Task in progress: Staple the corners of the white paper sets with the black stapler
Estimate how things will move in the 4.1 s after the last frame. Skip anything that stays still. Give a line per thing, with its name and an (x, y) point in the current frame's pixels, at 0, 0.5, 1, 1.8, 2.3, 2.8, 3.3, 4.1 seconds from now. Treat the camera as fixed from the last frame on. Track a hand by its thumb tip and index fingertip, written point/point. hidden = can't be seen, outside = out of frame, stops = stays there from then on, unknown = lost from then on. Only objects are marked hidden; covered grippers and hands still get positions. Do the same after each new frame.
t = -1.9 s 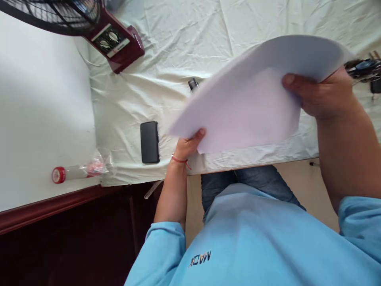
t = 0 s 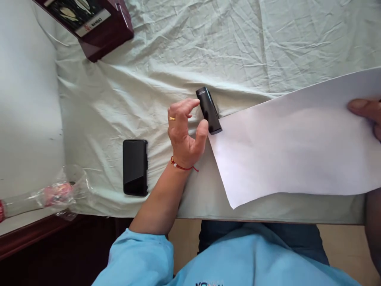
stack of white paper: (301, 143) (300, 143) (296, 146) (296, 153) (297, 150) (286, 131) (284, 126) (281, 128)
black stapler: (209, 110) (209, 109) (208, 111) (201, 112) stops
left hand: (211, 125)/(205, 106) (219, 130)/(220, 112) (221, 126)/(225, 114) (197, 118)/(206, 131) (223, 131)/(211, 130) unknown
right hand: (353, 106)/(344, 92) (349, 105)/(341, 94) (347, 110)/(339, 101) (357, 113)/(342, 99) (364, 111)/(350, 97) (364, 110)/(360, 90) (362, 104)/(359, 86) (373, 98)/(358, 77)

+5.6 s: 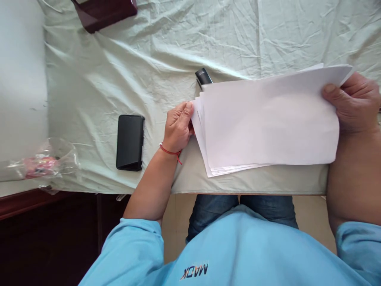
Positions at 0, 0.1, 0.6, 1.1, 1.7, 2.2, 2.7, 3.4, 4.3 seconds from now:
stack of white paper: (269, 122) (268, 122) (261, 126) (259, 128) (263, 127) (257, 137) (257, 138) (252, 138) (257, 135)
left hand: (191, 100)/(190, 120) (190, 102)/(191, 121) (184, 100)/(191, 116) (172, 96)/(190, 110) (182, 100)/(184, 119) (187, 96)/(180, 122) (185, 98)/(184, 122) (186, 98)/(186, 120) (182, 101)/(195, 115)
right hand: (328, 88)/(322, 78) (327, 90)/(322, 79) (318, 97)/(308, 88) (311, 102)/(301, 93) (311, 97)/(303, 88) (309, 107)/(302, 96) (308, 107)/(306, 100) (307, 111)/(304, 105) (312, 99)/(307, 102)

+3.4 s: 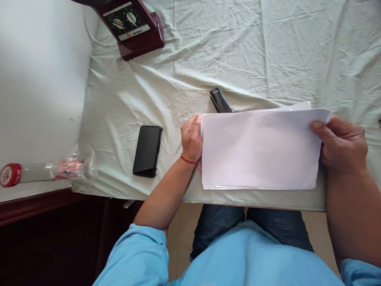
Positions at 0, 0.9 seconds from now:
left hand: (202, 112)/(200, 131) (200, 115)/(208, 127)
right hand: (314, 125)/(311, 120) (318, 115)/(314, 117)

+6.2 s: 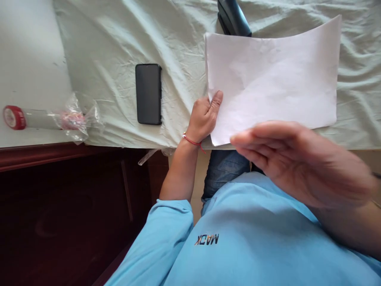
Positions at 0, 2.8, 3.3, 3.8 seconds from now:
stack of white paper: (274, 83) (292, 92) (303, 70) (317, 42)
left hand: (228, 91)/(219, 113) (214, 115)/(222, 118) unknown

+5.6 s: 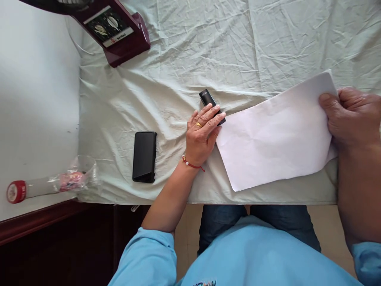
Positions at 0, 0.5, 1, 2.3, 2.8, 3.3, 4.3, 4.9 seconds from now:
stack of white paper: (277, 135) (282, 142) (287, 149) (273, 120) (274, 114) (276, 107) (277, 98) (272, 86)
left hand: (223, 129)/(224, 115) (218, 128)/(223, 117) (213, 127)/(215, 113) (216, 127)/(207, 137) (219, 131)/(208, 139) (217, 128)/(204, 138) (211, 124)/(205, 137) (209, 127)/(204, 126)

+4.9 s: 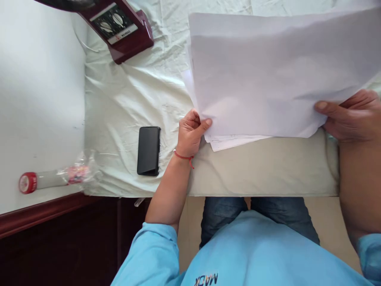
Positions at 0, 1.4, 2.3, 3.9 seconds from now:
stack of white paper: (274, 78) hidden (274, 129) (285, 136)
left hand: (212, 120)/(206, 120) (215, 138)/(214, 126) (213, 119)/(211, 118) (214, 122)/(214, 119)

